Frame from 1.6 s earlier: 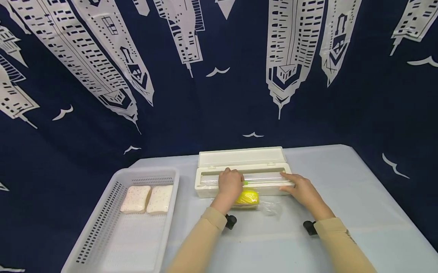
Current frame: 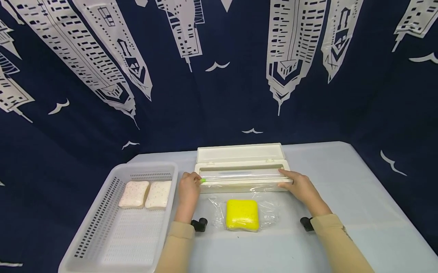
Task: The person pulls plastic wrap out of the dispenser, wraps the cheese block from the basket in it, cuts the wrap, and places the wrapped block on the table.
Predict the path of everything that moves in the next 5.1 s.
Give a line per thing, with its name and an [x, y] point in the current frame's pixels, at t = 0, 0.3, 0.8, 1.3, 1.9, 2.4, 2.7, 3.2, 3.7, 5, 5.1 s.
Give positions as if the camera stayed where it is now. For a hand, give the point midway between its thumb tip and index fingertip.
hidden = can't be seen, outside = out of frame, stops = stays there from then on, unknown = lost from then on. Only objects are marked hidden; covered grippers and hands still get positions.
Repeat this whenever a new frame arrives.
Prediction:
clear plastic wrap sheet: [243, 205] [243, 205] [243, 205] [243, 205] [242, 205] [242, 205] [242, 207] [241, 215] [240, 219] stops
left hand: [206, 181] [204, 181] [198, 181] [208, 181] [210, 182] [210, 182] [208, 186] [205, 200] [204, 218] [205, 231] [204, 231]

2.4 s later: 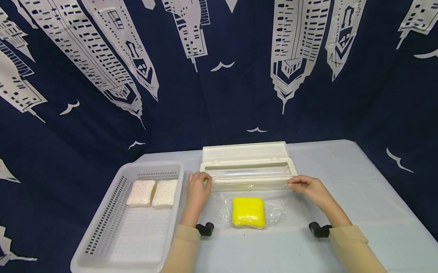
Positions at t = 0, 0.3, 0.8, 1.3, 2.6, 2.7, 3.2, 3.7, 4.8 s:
clear plastic wrap sheet: [248, 200] [249, 202] [248, 210] [247, 214] stops
left hand: [216, 180] [214, 184] [211, 197] [210, 215] [211, 228] [211, 228] [225, 216] [233, 215] [220, 204]
right hand: [292, 184] [295, 184] [298, 198] [298, 215] [294, 221] [293, 222] [291, 210] [270, 214] [283, 196]

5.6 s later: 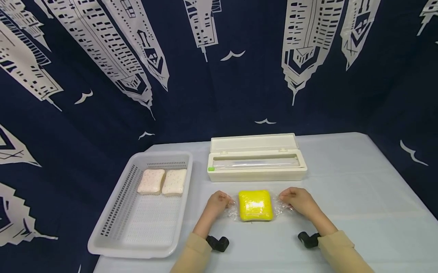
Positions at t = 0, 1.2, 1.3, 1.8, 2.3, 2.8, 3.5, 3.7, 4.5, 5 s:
yellow cheese block: [256, 206] [261, 232] [262, 237] [262, 220] stops
clear plastic wrap sheet: [257, 206] [261, 231] [262, 235] [262, 219] stops
left hand: [234, 199] [248, 230] [249, 233] [251, 217] [238, 212] [246, 213] [241, 211] [237, 209] [243, 211] [243, 212]
right hand: [285, 198] [280, 227] [280, 230] [281, 218] [294, 214] [290, 211] [293, 210] [297, 211] [287, 214] [286, 213]

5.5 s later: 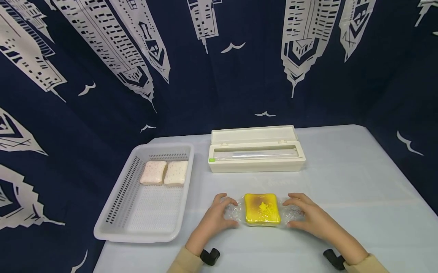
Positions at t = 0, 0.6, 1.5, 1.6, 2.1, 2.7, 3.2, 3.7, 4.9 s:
left hand: [243, 215] [242, 218] [241, 207] [239, 204] [246, 207] [256, 209] [259, 207] [264, 210] [253, 204]
right hand: [290, 215] [287, 220] [288, 209] [290, 205] [288, 205] stops

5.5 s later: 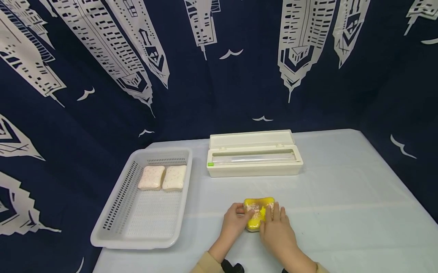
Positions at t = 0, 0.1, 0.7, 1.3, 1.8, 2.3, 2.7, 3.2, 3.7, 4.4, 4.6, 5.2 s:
yellow cheese block: [261, 214] [261, 214] [262, 214] [262, 214] [262, 214] [260, 210] [263, 199] [258, 204] [254, 197] [262, 201] [263, 201] [302, 190]
clear plastic wrap sheet: [261, 213] [261, 214] [262, 214] [262, 214] [261, 214] [260, 210] [263, 200] [258, 204] [254, 197] [262, 201] [263, 201] [302, 190]
left hand: [254, 209] [254, 209] [254, 208] [254, 208] [252, 209] [255, 205] [247, 193] [251, 199] [248, 195] [257, 202] [258, 203] [253, 200]
right hand: [271, 215] [271, 215] [279, 206] [275, 213] [278, 208] [274, 205] [275, 199] [274, 204] [276, 199] [273, 198] [273, 199] [313, 189]

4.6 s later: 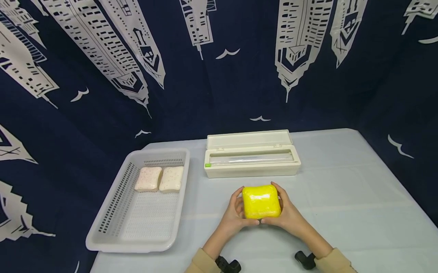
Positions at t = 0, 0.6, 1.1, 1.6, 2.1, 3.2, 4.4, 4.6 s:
yellow cheese block: [261, 202] [300, 191] [327, 171] stops
clear plastic wrap sheet: [261, 202] [300, 191] [327, 171] stops
left hand: [255, 204] [250, 201] [244, 200] [242, 201] [243, 202] [228, 168] [218, 164] [217, 163]
right hand: [271, 200] [311, 189] [337, 170] [334, 168] [336, 169] [291, 166] [296, 159] [295, 158]

